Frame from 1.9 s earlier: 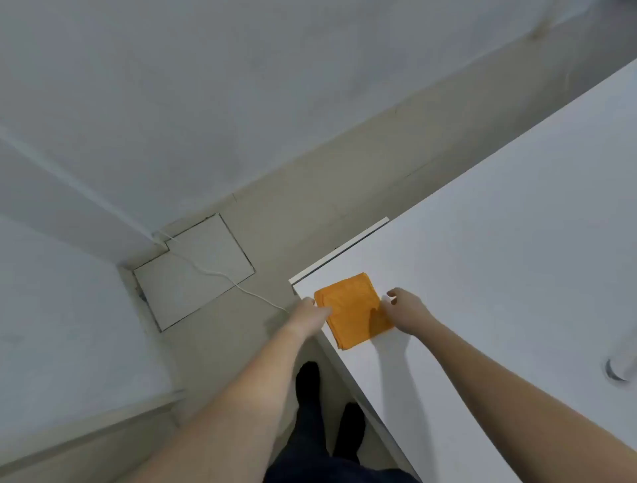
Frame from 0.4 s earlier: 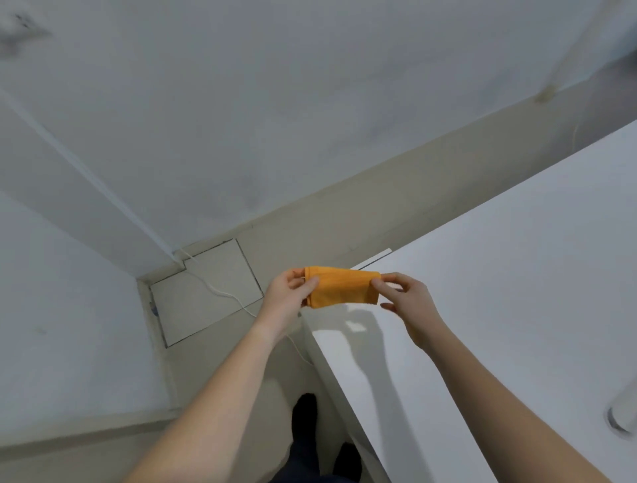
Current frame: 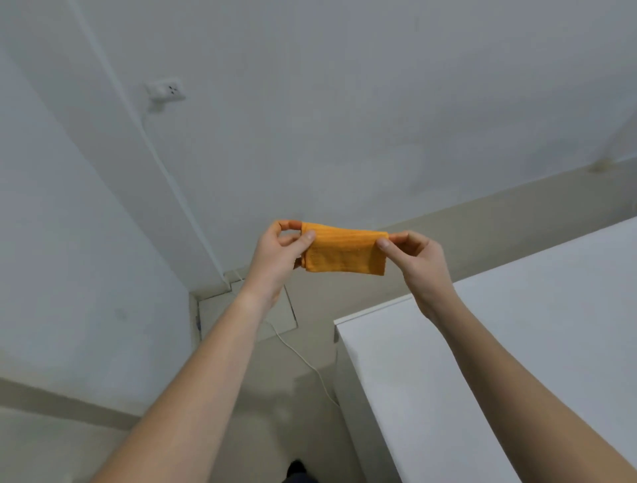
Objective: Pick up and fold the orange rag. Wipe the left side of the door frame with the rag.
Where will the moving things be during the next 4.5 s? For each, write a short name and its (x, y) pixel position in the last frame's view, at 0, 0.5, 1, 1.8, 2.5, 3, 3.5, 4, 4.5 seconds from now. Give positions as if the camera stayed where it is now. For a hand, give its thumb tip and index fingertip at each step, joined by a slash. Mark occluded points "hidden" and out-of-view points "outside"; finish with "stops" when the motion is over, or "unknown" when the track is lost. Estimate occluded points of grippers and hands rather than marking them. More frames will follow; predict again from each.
orange rag: (344, 249) (220, 199) (77, 209) outside hidden hidden hidden hidden hidden
left hand: (311, 234)/(302, 231) (179, 181)/(193, 180) (59, 222)/(58, 234) outside unknown
right hand: (380, 241)/(381, 246) (251, 175)/(259, 182) (77, 156)/(100, 168) outside unknown

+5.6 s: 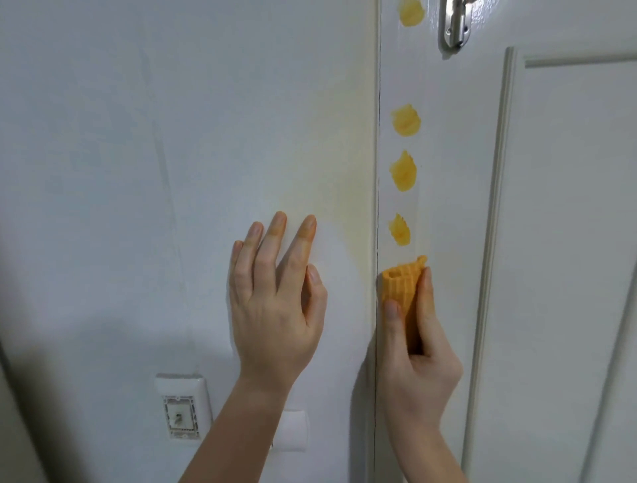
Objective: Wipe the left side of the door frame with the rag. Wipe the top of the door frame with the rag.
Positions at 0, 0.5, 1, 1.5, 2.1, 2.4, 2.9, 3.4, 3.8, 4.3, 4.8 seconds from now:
orange rag: (403, 294) (413, 266) (407, 274) (411, 255) (408, 218) (411, 219) (409, 164) (413, 97) (418, 49) (428, 9) outside
left hand: (301, 262)/(296, 220) (306, 211)/(281, 158) (314, 165)/(286, 105) (313, 165)/(284, 105) (314, 167)/(286, 104) (314, 154)/(285, 90) (316, 132)/(280, 65) (319, 72)/outside (322, 64)/outside (316, 24)/outside (317, 30)/outside
right hand: (398, 307)/(429, 275) (412, 279)/(428, 250) (399, 275)/(427, 250) (417, 250)/(426, 234) (405, 213)/(422, 194) (405, 211)/(420, 196) (396, 157)/(427, 139) (411, 84)/(432, 76) (414, 37)/(431, 27) outside outside

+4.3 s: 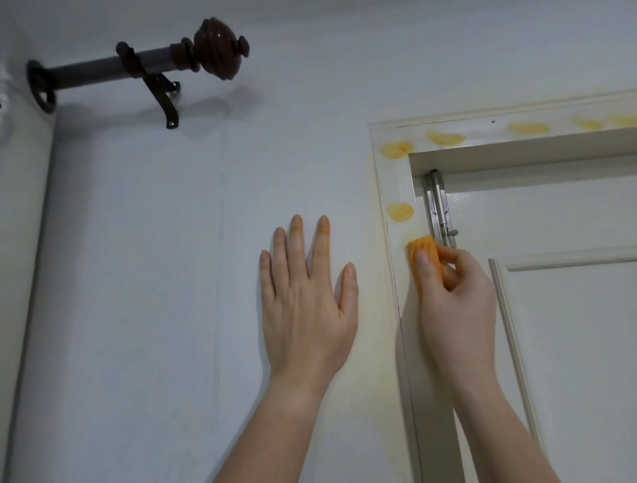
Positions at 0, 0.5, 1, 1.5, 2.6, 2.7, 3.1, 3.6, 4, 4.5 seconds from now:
orange rag: (425, 260) (412, 227) (399, 214) (400, 201) (411, 150) (390, 148) (416, 138) (464, 142) (456, 140) (513, 126)
left hand: (346, 268)/(318, 221) (347, 271)/(321, 224) (347, 274)/(322, 225) (344, 273)/(321, 227) (344, 275)/(321, 228) (344, 273)/(321, 227) (344, 272)/(322, 227) (375, 268)/(353, 220) (397, 273)/(376, 222) (444, 272)/(421, 218)
right hand: (424, 247)/(426, 245) (413, 220)/(418, 204) (398, 242)/(396, 207) (394, 237)/(395, 190) (423, 193)/(405, 138) (402, 184)/(383, 141) (430, 174)/(410, 130) (469, 185)/(453, 133) (474, 185)/(449, 135) (529, 174)/(505, 120)

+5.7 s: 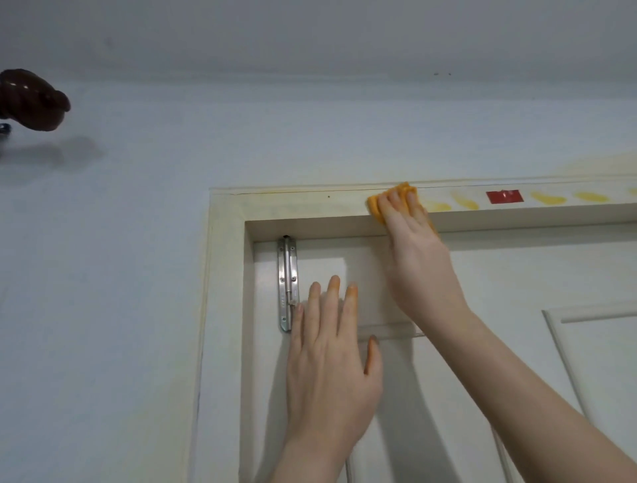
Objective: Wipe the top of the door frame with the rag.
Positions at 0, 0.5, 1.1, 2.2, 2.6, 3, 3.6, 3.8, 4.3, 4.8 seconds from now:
orange rag: (393, 203) (440, 198) (446, 195) (498, 190) (540, 197) (556, 201) (580, 196) (556, 188) (619, 197) (597, 196)
left hand: (369, 338)/(351, 285) (397, 331)/(374, 286) (405, 333)/(377, 290) (449, 327)/(418, 287) (475, 325)/(446, 284) (483, 319)/(453, 280) (511, 321)/(480, 279) (517, 314)/(484, 273) (541, 309)/(505, 271) (556, 311)/(524, 271)
right hand: (411, 249)/(388, 196) (455, 246)/(437, 189) (464, 241)/(443, 190) (513, 233)/(494, 182) (550, 245)/(534, 190) (569, 250)/(552, 194) (590, 235)/(568, 191) (575, 228)/(546, 183) (631, 233)/(604, 194) (618, 238)/(589, 192)

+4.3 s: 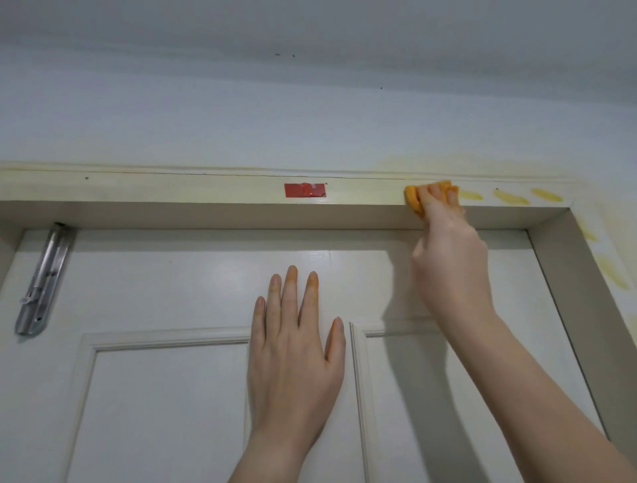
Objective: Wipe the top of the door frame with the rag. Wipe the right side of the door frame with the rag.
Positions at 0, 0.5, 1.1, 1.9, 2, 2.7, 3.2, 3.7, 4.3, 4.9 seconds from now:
orange rag: (430, 197) (407, 195) (467, 195) (517, 201) (502, 189) (537, 191) (588, 215) (580, 247) (622, 285) (598, 273)
left hand: (334, 321)/(310, 275) (352, 323)/(330, 276) (375, 319)/(353, 272) (429, 317)/(396, 272) (432, 316)/(399, 271) (437, 319)/(403, 275) (438, 339)/(402, 295) (451, 351)/(414, 305) (456, 355)/(419, 309) (459, 361)/(423, 312)
right hand: (440, 238)/(418, 193) (427, 243)/(400, 190) (477, 233)/(453, 190) (530, 243)/(509, 191) (518, 232)/(491, 184) (551, 223)/(530, 177) (601, 241)/(576, 212) (594, 279)/(560, 249) outside/(622, 244) (601, 301)/(581, 266)

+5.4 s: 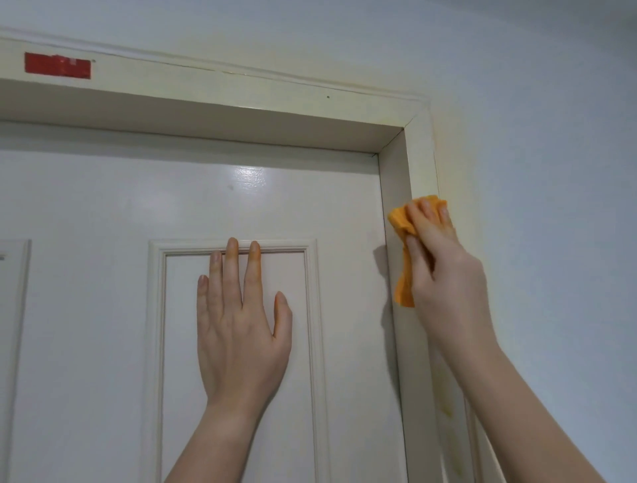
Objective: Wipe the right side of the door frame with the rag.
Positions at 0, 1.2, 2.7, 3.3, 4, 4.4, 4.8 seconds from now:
orange rag: (413, 237) (425, 259) (411, 300) (430, 355) (421, 342) (419, 366) (422, 374)
left hand: (273, 295)/(245, 244) (278, 305)/(253, 256) (278, 319)/(257, 269) (278, 321)/(258, 273) (285, 337)/(264, 288) (281, 357)/(261, 308) (273, 375)/(255, 324)
right hand: (415, 242)/(414, 203) (430, 263)/(434, 223) (415, 320)/(410, 277) (430, 375)/(444, 325) (431, 371)/(436, 318) (434, 394)/(427, 341) (435, 402)/(432, 346)

